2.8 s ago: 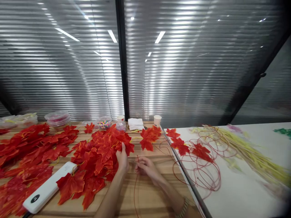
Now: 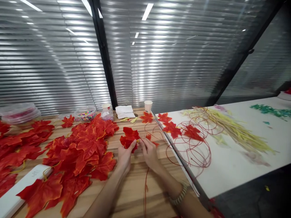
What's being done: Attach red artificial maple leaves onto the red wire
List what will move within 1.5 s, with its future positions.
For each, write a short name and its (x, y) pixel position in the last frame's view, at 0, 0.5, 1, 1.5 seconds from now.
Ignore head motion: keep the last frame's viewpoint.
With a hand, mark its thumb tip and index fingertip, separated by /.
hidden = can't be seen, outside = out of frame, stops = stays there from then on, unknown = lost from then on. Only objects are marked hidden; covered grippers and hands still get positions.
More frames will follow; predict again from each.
red artificial maple leaf: (129, 138) (127, 140) (129, 138) (123, 137)
left hand: (136, 140)/(134, 140) (133, 140)/(131, 141) (133, 138)/(131, 140) (127, 137)/(127, 139)

